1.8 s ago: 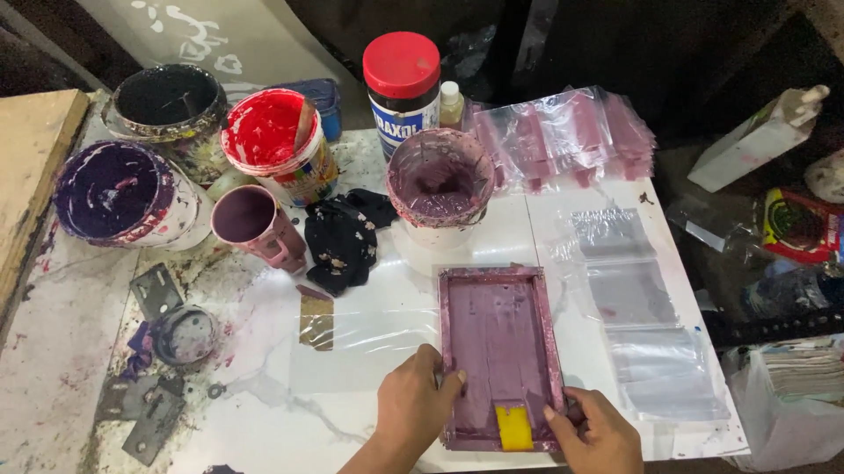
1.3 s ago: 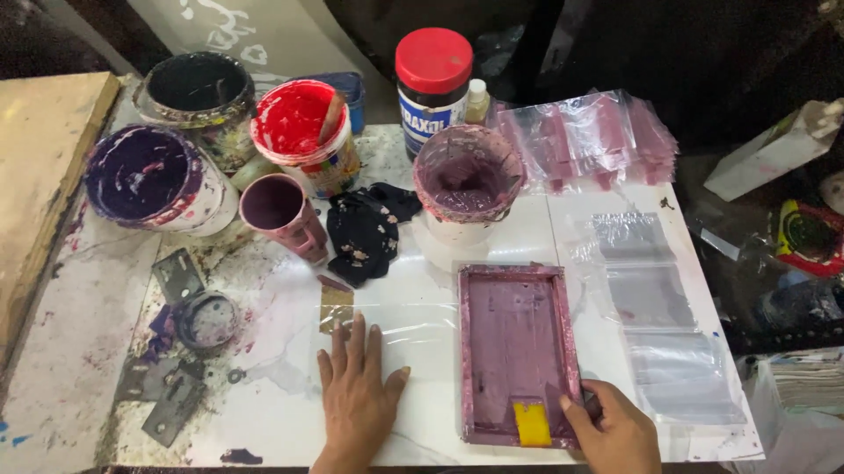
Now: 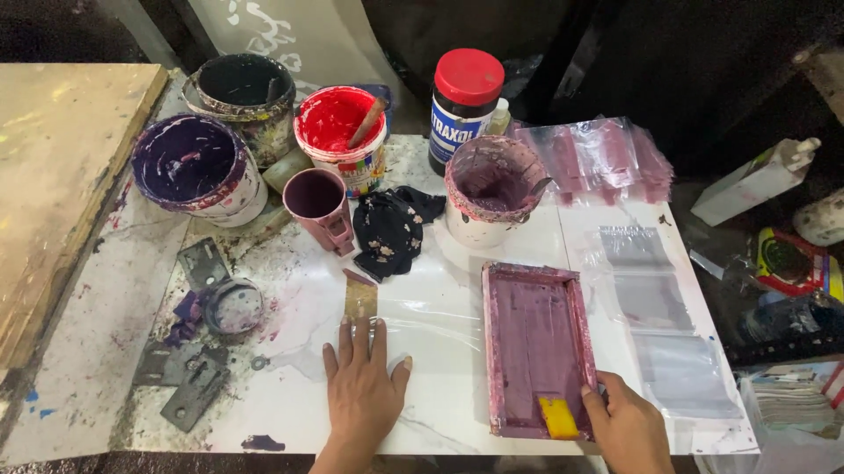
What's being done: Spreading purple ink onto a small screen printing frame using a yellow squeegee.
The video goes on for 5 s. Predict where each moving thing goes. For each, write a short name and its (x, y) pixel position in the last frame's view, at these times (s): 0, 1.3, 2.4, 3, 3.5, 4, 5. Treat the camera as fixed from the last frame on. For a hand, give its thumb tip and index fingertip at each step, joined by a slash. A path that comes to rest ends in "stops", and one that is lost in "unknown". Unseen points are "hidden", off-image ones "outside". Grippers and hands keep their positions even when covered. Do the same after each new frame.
small purple screen printing frame: (538, 350) (626, 332) (471, 355) (436, 352) (439, 349) (424, 342) (432, 350)
left hand: (405, 359)/(379, 323) (489, 403)/(476, 346) (431, 374)/(420, 373) (393, 373)/(388, 372) (396, 368)/(390, 366) (380, 365)/(376, 364) (387, 371)/(382, 369)
right hand: (588, 391)/(595, 381) (670, 394)/(676, 385) (521, 398)/(528, 373) (548, 356)/(544, 334) stops

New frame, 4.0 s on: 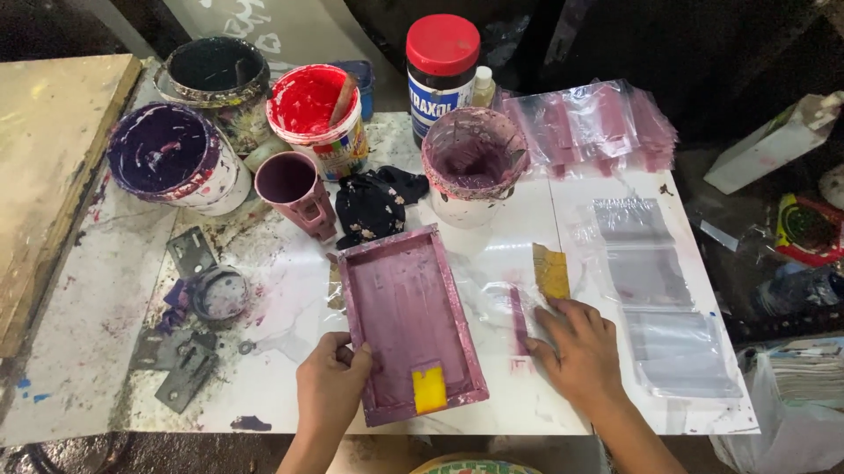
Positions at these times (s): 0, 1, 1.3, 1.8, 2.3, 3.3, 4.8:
small purple screen printing frame: (410, 324) (417, 331) (438, 339) (432, 335) (436, 331) (449, 325) (461, 323)
left hand: (364, 347)/(362, 346) (371, 353)/(368, 351) (392, 360)/(388, 357) (382, 360)/(381, 355) (390, 351)/(388, 350) (402, 346)/(400, 344) (417, 336)/(411, 330)
right hand: (531, 342)/(538, 313) (535, 339)/(537, 310) (537, 341)/(538, 311) (555, 328)/(559, 300) (550, 317)/(544, 297) (550, 311)/(548, 291) (521, 415)/(525, 387)

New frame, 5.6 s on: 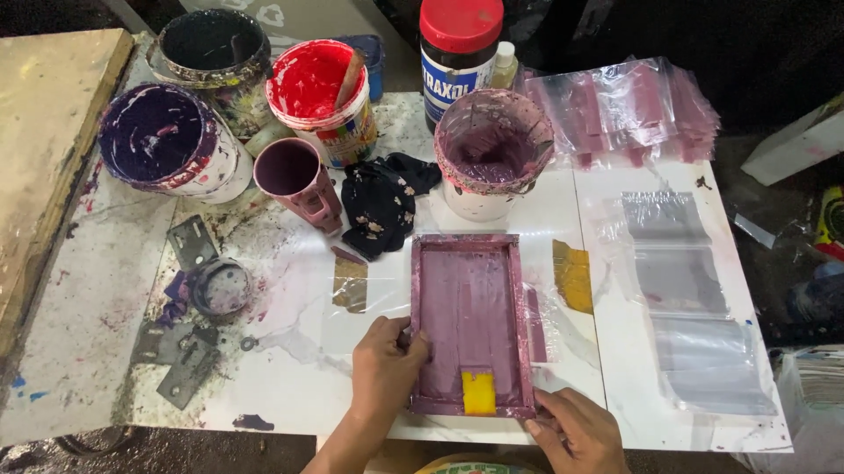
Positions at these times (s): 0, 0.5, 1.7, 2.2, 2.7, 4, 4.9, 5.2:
yellow squeegee: (477, 391) (477, 391) (477, 391) (477, 391) (477, 391) (477, 391) (485, 358) (483, 368)
left hand: (421, 337)/(417, 332) (422, 337)/(420, 332) (422, 336)/(421, 331) (422, 334)/(420, 327) (423, 336)/(419, 337) (412, 345)/(400, 311) (455, 406)/(426, 329) (453, 410)/(425, 332)
right hand: (529, 422)/(534, 393) (530, 422)/(534, 393) (532, 416)/(537, 393) (531, 417)/(534, 390) (531, 414)/(535, 394) (507, 414)/(510, 386) (486, 357)/(497, 360) (492, 368)/(497, 372)

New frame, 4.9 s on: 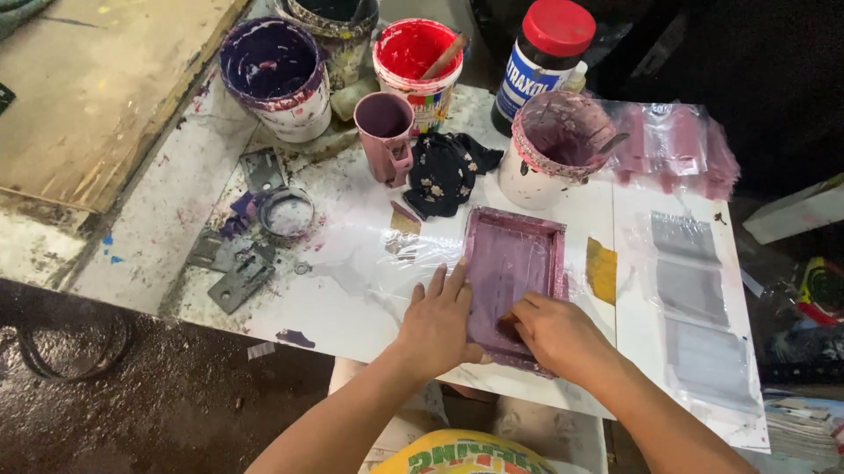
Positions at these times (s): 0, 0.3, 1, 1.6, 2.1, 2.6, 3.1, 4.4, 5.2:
yellow squeegee: (514, 325) (511, 334) (524, 282) (522, 233) (538, 225) (533, 240) (530, 255) (489, 315) (497, 263)
right hand: (517, 323)/(525, 329) (520, 334)/(523, 339) (530, 287)/(532, 294) (524, 233)/(527, 232) (538, 227)/(542, 225) (531, 244)/(536, 242) (525, 259)/(531, 255) (496, 324)/(494, 326) (499, 265)/(503, 271)

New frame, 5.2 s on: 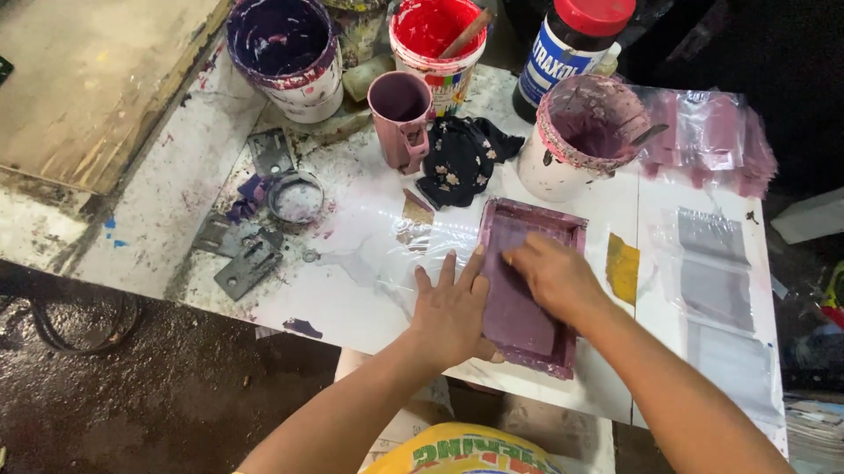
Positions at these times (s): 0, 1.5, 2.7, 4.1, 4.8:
yellow squeegee: (512, 258) (541, 226) (542, 302) (518, 310) (525, 273)
right hand: (514, 260)/(518, 266) (544, 228)/(546, 223) (540, 309)/(546, 313) (527, 318)/(524, 314) (529, 277)/(530, 281)

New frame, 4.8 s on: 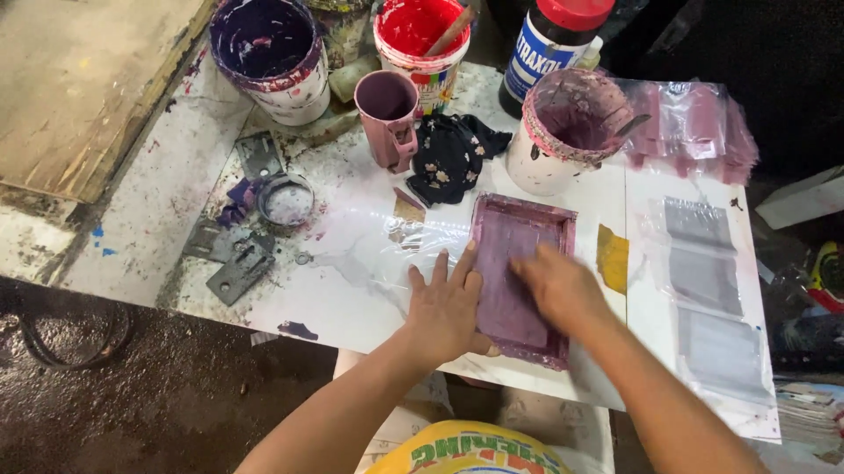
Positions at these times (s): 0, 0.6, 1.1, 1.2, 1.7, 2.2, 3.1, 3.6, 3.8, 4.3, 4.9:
yellow squeegee: (518, 267) (536, 238) (531, 236) (526, 247) (512, 211) (522, 307) (529, 283) (523, 252) (527, 231) (517, 296) (526, 245)
right hand: (522, 270)/(524, 274) (537, 241)/(543, 236) (529, 240)/(532, 238) (528, 252)/(530, 249) (516, 214)/(518, 214) (528, 300)/(524, 298) (533, 291)/(537, 286) (524, 253)/(528, 249) (530, 231)/(527, 230) (520, 298)/(526, 306) (527, 248)/(528, 246)

